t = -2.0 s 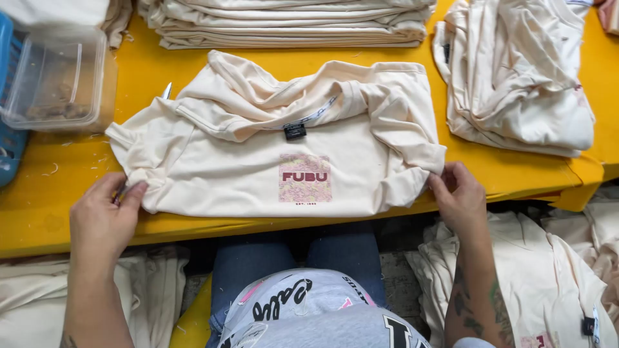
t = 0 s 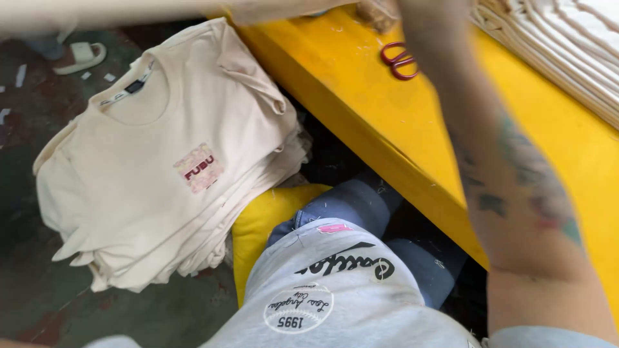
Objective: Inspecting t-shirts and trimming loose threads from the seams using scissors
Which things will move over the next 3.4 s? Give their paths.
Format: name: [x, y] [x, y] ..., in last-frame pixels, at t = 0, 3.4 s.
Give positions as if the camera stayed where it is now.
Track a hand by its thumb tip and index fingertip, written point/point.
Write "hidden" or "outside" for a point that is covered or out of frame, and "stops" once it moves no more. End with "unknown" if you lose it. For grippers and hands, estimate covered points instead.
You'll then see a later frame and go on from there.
right hand: [312, 24]/[295, 16] [556, 304]/[597, 296]

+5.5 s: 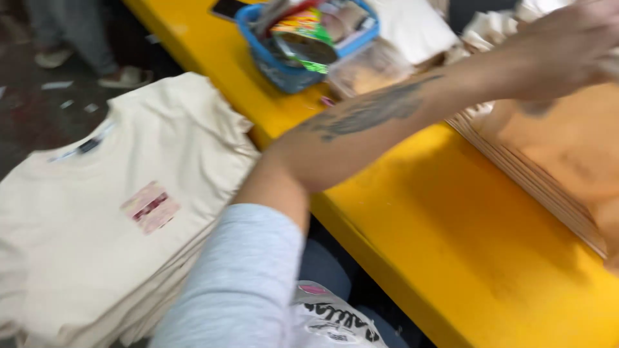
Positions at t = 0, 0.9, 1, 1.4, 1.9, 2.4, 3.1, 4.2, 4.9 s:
cream FUBU t-shirt: [556, 155] [528, 221] [530, 216] [547, 201] [541, 186] [546, 180] [559, 192] [557, 201] [565, 206]
left hand: [618, 68]/[608, 56] [389, 173]/[393, 156] [380, 149]/[387, 144] [388, 125]/[383, 117] [374, 137]/[382, 128] [378, 145]/[386, 135] [388, 143]/[395, 138] [388, 133]/[397, 134] [475, 284]/[483, 275]
right hand: [607, 274]/[608, 279] outside outside outside outside outside [437, 309]/[432, 298] outside [576, 294]/[550, 277]

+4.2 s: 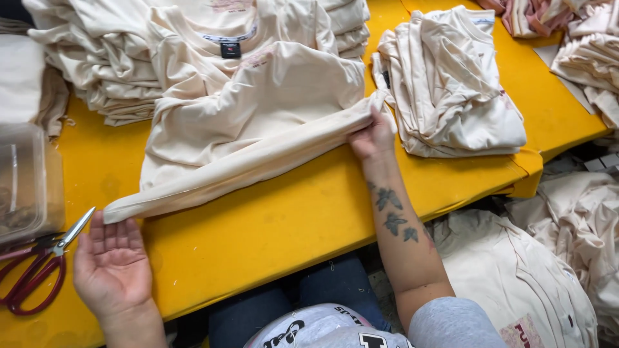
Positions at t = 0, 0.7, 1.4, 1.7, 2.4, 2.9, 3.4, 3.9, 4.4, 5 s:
cream FUBU t-shirt: [256, 111] [257, 117] [253, 144] [251, 138] [235, 136] [248, 129] [251, 130] [249, 127] [259, 119] [258, 118]
red-handled scissors: [48, 259] [48, 259] [48, 259] [48, 259] [48, 259] [68, 250] [106, 236] [105, 233] [241, 170] [245, 169]
left hand: [82, 235]/[97, 215] [302, 209]/[297, 199] [271, 257]/[283, 249] [228, 248]/[238, 239] [42, 280]/[33, 256] [56, 275]/[40, 265] [131, 240]/[96, 254] [116, 257]/[97, 249] [229, 193]/[231, 161] [231, 193]/[236, 167]
right hand: [370, 103]/[365, 98] [332, 153]/[315, 158] [328, 204]/[337, 196] [386, 109]/[375, 110] [306, 161]/[298, 159] [275, 152]/[277, 153] [277, 155]/[278, 142] [277, 154]/[279, 143] [281, 150]/[285, 137] [283, 152]/[286, 140]

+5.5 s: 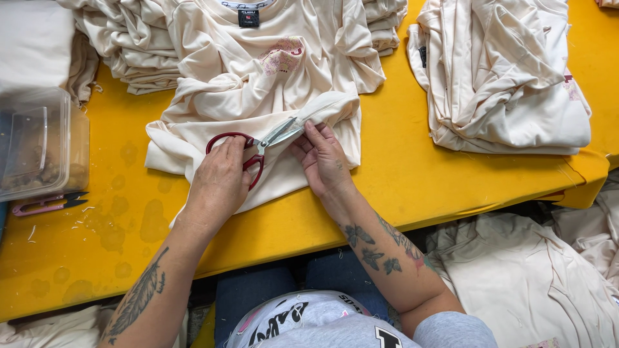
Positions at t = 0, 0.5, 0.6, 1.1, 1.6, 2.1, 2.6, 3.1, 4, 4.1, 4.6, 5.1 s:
cream FUBU t-shirt: [271, 95] [268, 95] [268, 95] [268, 95] [267, 95] [269, 96] [267, 96] [262, 113] [253, 124] [271, 126] [282, 121] [278, 123]
red-handled scissors: [253, 147] [261, 147] [261, 145] [249, 140] [297, 124] [260, 146] [245, 149] [110, 188] [89, 216] stops
left hand: [242, 172]/[245, 141] [247, 170]/[251, 140] [247, 169]/[252, 141] [237, 166]/[240, 129] [296, 138]/[289, 115] [253, 166]/[251, 138] [235, 161]/[233, 139] [116, 207]/[94, 199] [241, 220]/[233, 212] [256, 209]/[261, 200] [182, 196]/[191, 191] [176, 205]/[175, 191]
right hand: [307, 121]/[308, 120] [308, 120]/[311, 121] [307, 119]/[310, 120] [313, 116]/[314, 117] [307, 119]/[310, 116] [293, 130]/[303, 118] [294, 131]/[299, 117] [308, 123]/[307, 120] [428, 104]/[405, 81] [510, 106]/[486, 58] [423, 107]/[410, 101] [355, 136]/[356, 135]

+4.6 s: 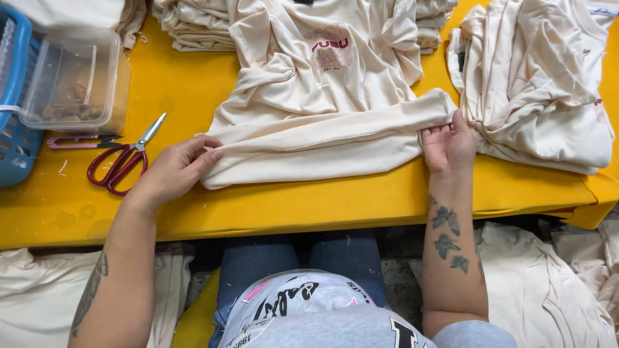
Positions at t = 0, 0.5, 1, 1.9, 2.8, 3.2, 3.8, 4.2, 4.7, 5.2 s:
red-handled scissors: [129, 155] [129, 155] [133, 152] [276, 148] [296, 142] [296, 143] [304, 140] [303, 141] [308, 141] [315, 139]
left hand: [217, 154]/[224, 152] [209, 162]/[210, 148] [127, 165]/[102, 154] [258, 171]/[270, 134] [270, 157]/[285, 139] [269, 156]/[283, 141] [279, 151]/[295, 132] [276, 155]/[289, 139] [285, 154]/[300, 132] [291, 151]/[304, 134]
right hand: [458, 107]/[445, 99] [390, 125]/[390, 123] [350, 133]/[345, 131] [331, 140]/[338, 133] [332, 144]/[339, 136] [344, 136]/[348, 130] [341, 139]/[348, 131] [348, 136]/[353, 129] [355, 136]/[360, 128] [354, 139]/[359, 130]

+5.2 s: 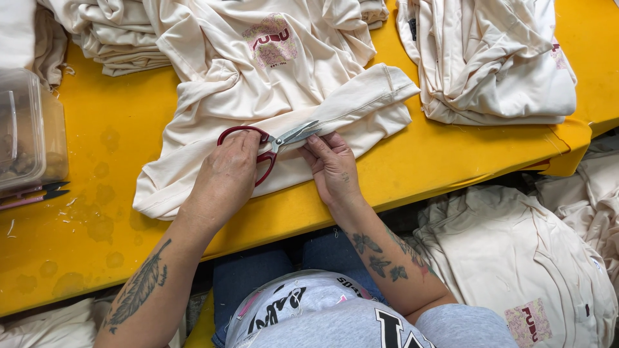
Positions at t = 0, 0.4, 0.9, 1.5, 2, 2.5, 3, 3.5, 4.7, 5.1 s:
cream FUBU t-shirt: [274, 99] [274, 99] [274, 100] [271, 100] [273, 101] [258, 113] [253, 120] [244, 143] [250, 111] [240, 108]
red-handled scissors: [267, 146] [264, 143] [184, 159] [195, 171] [219, 179] [279, 226] [282, 276] [238, 296] [60, 232] [65, 241]
left hand: [247, 162]/[257, 142] [251, 169]/[255, 139] [178, 190]/[172, 158] [187, 194]/[186, 169] [241, 187]/[227, 172] [297, 236]/[277, 222] [273, 285]/[273, 273] [224, 308]/[224, 299] [96, 246]/[84, 240] [98, 252]/[87, 249]
right hand: [309, 136]/[313, 127] [311, 134]/[314, 125] [324, 126]/[324, 119] [362, 108]/[356, 101] [347, 133]/[348, 116] [301, 264]/[293, 251] [370, 98]/[346, 94] [288, 166]/[281, 147] [372, 56]/[368, 53] [386, 50]/[382, 52]

